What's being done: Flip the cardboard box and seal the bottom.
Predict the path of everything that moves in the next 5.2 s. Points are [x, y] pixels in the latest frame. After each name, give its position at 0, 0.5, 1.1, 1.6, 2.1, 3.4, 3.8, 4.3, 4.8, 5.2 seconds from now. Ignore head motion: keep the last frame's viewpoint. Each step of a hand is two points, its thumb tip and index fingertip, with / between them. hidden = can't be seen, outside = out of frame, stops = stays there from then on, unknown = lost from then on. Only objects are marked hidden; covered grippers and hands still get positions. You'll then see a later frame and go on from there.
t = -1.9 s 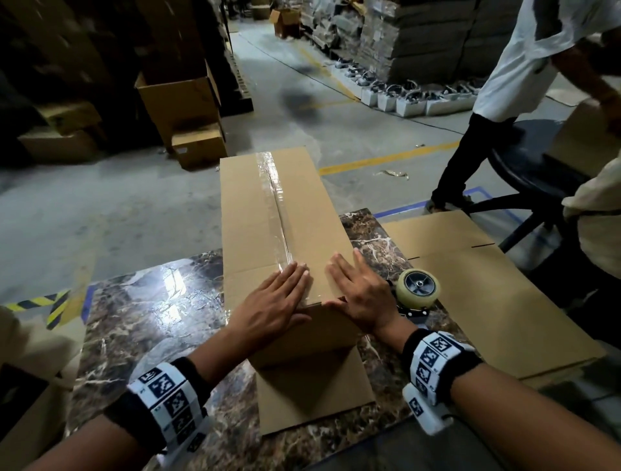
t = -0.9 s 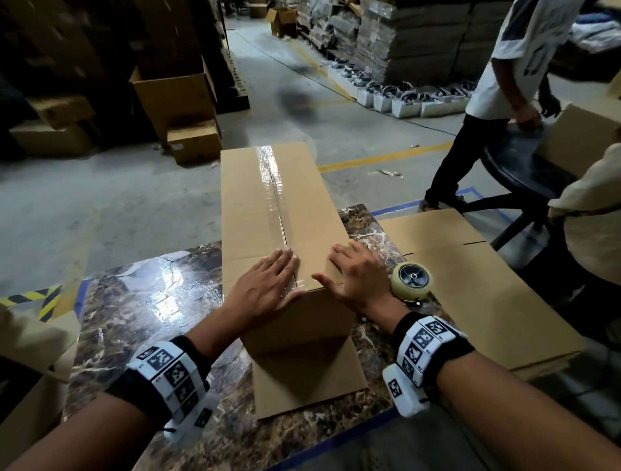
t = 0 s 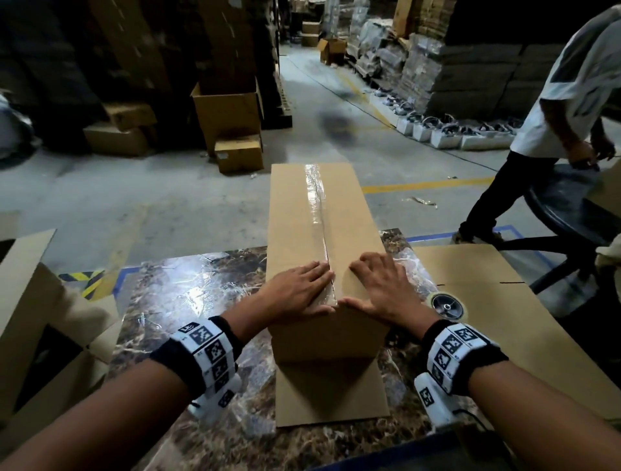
long taped cardboard box: [322, 260] [322, 260] [322, 260] [322, 260] [322, 260] [322, 260] [322, 260] [312, 267] [256, 302] [250, 298]
left hand: [334, 308]/[334, 266] [302, 285]/[300, 279] [277, 282]/[266, 275] [255, 307]/[261, 313] [252, 297]/[265, 298] [272, 254]/[224, 244] [290, 285]/[280, 270] [269, 258]/[265, 271] [227, 353]/[217, 366] [136, 258]/[119, 255]
right hand: [339, 300]/[352, 267] [339, 306]/[353, 270] [339, 304]/[353, 272] [346, 303]/[351, 271] [346, 305]/[350, 274] [348, 289]/[350, 272] [364, 279]/[365, 275] [353, 279]/[392, 245] [324, 292]/[318, 257] [212, 381]/[232, 317]

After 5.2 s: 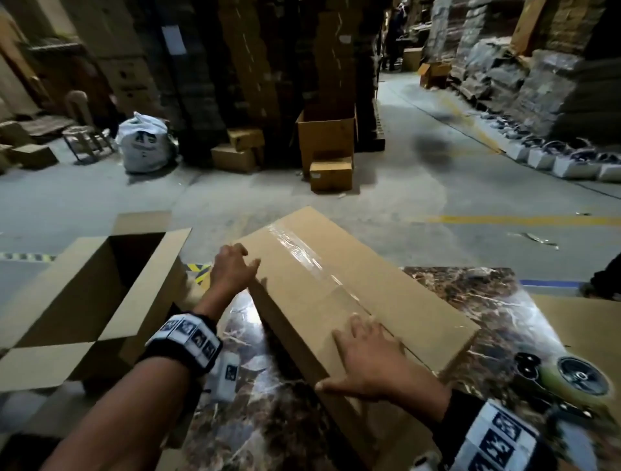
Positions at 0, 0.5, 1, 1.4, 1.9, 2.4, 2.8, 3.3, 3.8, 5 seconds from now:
long taped cardboard box: [349, 316] [348, 302] [342, 300] [348, 294] [348, 291] [377, 292] [380, 292] [369, 296] [376, 308] [376, 308]
tape dispenser with clear tape roll: [565, 393] [565, 393] [565, 393] [565, 393] [565, 393] [565, 393] [565, 393] [568, 396] [566, 400] [431, 286]
left hand: [258, 261]/[246, 257] [264, 250]/[243, 248] [243, 315]/[232, 331] [242, 277]/[230, 277] [266, 288]/[258, 284] [354, 335]/[326, 321] [456, 317]/[436, 283] [474, 342]/[453, 311] [476, 358]/[455, 320] [401, 303]/[404, 306]
right hand: [319, 387]/[336, 330] [396, 355]/[362, 298] [407, 303]/[372, 269] [354, 307]/[346, 279] [348, 323]/[351, 295] [431, 295]/[443, 303] [499, 344]/[505, 368] [565, 429]/[576, 448] [545, 415]/[535, 424] [482, 347]/[490, 349]

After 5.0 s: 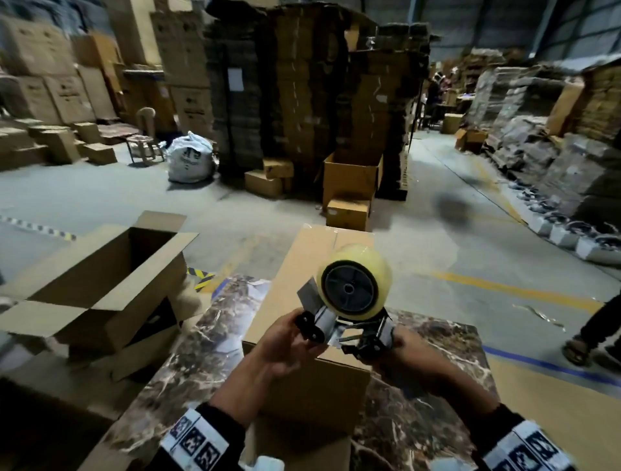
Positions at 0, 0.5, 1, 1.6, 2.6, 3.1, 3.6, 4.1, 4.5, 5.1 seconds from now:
tape dispenser with clear tape roll: [349, 306] [294, 301] [279, 305] [283, 306] [292, 329] [298, 327] [288, 320] [285, 322] [290, 333] [338, 338]
left hand: [311, 310]/[318, 315] [254, 335]/[265, 335] [244, 340]/[251, 340] [224, 329]/[226, 334] [225, 348]/[225, 350] [243, 354]/[242, 355] [233, 328]/[234, 332] [253, 341]/[250, 350] [251, 343]/[256, 344] [261, 336]/[262, 333]
right hand: [364, 358]/[368, 359] [317, 357]/[320, 355] [301, 361]/[297, 361] [311, 353]/[315, 354] [326, 362]/[333, 361] [322, 359]/[325, 358] [311, 360]/[318, 363] [320, 359]/[326, 360] [327, 363]/[336, 366] [360, 374]/[355, 357]

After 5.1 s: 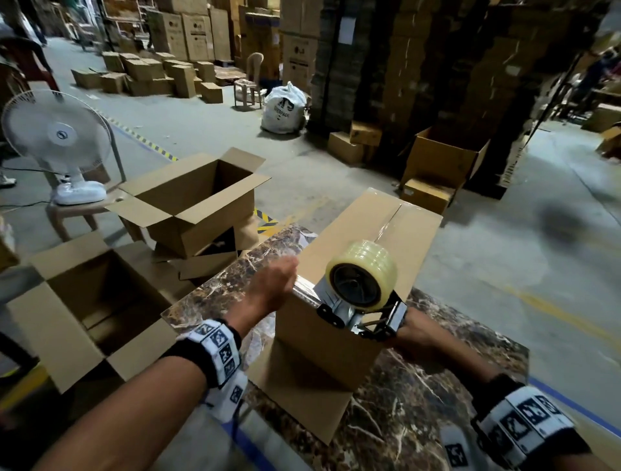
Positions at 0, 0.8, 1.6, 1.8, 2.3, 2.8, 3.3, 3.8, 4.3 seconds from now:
tape dispenser with clear tape roll: [361, 294] [416, 324] [425, 343] [457, 365] [425, 355] [453, 414] [449, 438] [444, 414] [444, 414]
left hand: [293, 272]/[296, 271] [310, 304]/[315, 293] [370, 338]/[373, 327] [377, 334]/[375, 326] [359, 334]/[369, 319] [358, 336]/[366, 317] [369, 349]/[369, 318] [375, 297]/[386, 289] [366, 320]/[388, 302]
right hand: [373, 334]/[374, 319] [435, 376]/[437, 366] [439, 390]/[446, 380] [459, 410]/[464, 389] [434, 426]/[437, 421] [425, 445]/[430, 454] [406, 450]/[412, 470] [441, 311]/[428, 307] [426, 306]/[421, 298]

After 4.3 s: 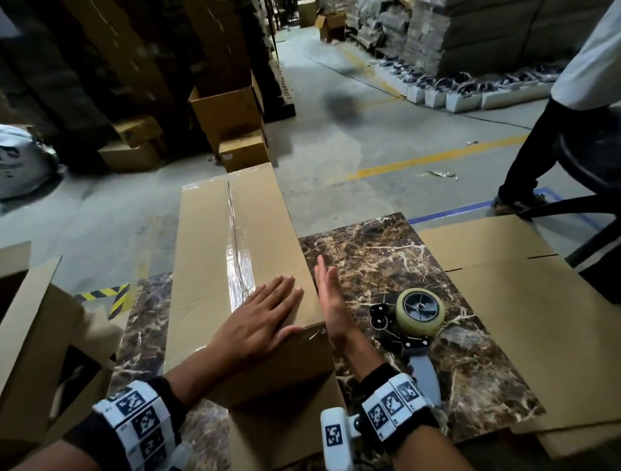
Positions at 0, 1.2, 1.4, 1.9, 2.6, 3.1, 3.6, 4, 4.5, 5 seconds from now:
left hand: [300, 325]/[301, 285] [297, 353]/[296, 284] [303, 346]/[298, 285] [262, 334]/[257, 294] [266, 359]/[255, 291] [252, 353]/[247, 294] [231, 342]/[238, 305] [165, 346]/[165, 326] [141, 374]/[156, 355] [170, 421]/[185, 411]
right hand: [335, 262]/[322, 254] [332, 302]/[320, 290] [325, 306]/[321, 292] [287, 288]/[291, 282] [274, 355]/[269, 293] [273, 347]/[265, 294] [250, 346]/[272, 304] [255, 346]/[270, 300] [249, 344]/[267, 299] [253, 346]/[266, 304]

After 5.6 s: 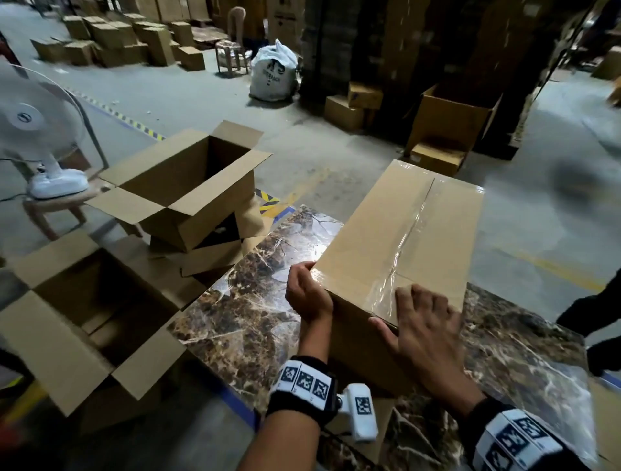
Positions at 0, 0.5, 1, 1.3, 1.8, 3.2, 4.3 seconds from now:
long taped cardboard box: [400, 272] [400, 272] [400, 272] [400, 272] [400, 272] [400, 272] [384, 259]
left hand: [300, 268]/[315, 264] [303, 285]/[306, 271] [317, 260]/[325, 234] [335, 267]/[339, 257] [317, 262]/[324, 248] [363, 277]/[355, 247] [317, 260]/[320, 256]
right hand: [375, 318]/[401, 297] [374, 314]/[402, 298] [352, 280]/[389, 269] [369, 289]/[423, 281] [449, 325]/[455, 323] [415, 309]/[433, 300] [481, 277]/[458, 271]

